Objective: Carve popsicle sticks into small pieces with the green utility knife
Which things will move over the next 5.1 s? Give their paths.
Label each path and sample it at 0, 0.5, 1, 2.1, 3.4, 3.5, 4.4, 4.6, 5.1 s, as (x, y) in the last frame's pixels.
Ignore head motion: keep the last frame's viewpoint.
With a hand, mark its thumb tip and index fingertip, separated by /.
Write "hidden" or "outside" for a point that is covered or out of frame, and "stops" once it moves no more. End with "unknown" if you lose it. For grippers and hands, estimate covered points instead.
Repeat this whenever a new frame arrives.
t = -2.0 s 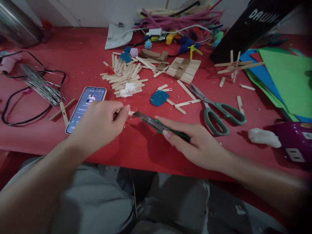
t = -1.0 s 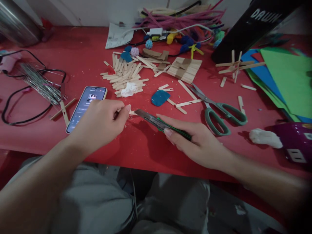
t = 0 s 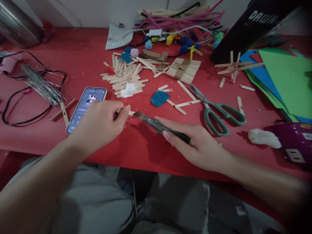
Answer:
left hand: (127, 110)/(112, 122) (126, 110)/(112, 122) (126, 110)/(112, 122) (127, 109)/(112, 121) (125, 113)/(123, 118) (123, 113)/(123, 119) (122, 115)/(115, 126) stops

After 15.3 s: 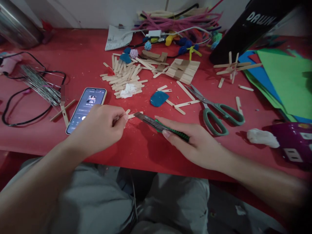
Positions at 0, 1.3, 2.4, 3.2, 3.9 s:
left hand: (124, 118)/(118, 128) (124, 117)/(119, 127) (128, 102)/(110, 115) stops

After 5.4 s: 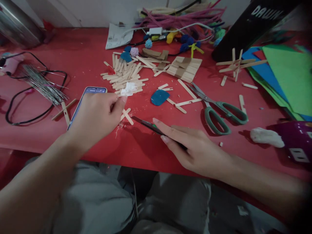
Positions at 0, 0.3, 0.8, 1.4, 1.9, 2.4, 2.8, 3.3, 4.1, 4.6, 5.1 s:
left hand: (124, 101)/(108, 115) (124, 103)/(109, 119) (130, 106)/(117, 124) (127, 105)/(115, 123) (130, 105)/(113, 119) (131, 104)/(112, 118) (131, 105)/(114, 121) (132, 105)/(117, 122) (123, 101)/(106, 117) (134, 106)/(120, 125) (129, 105)/(114, 123)

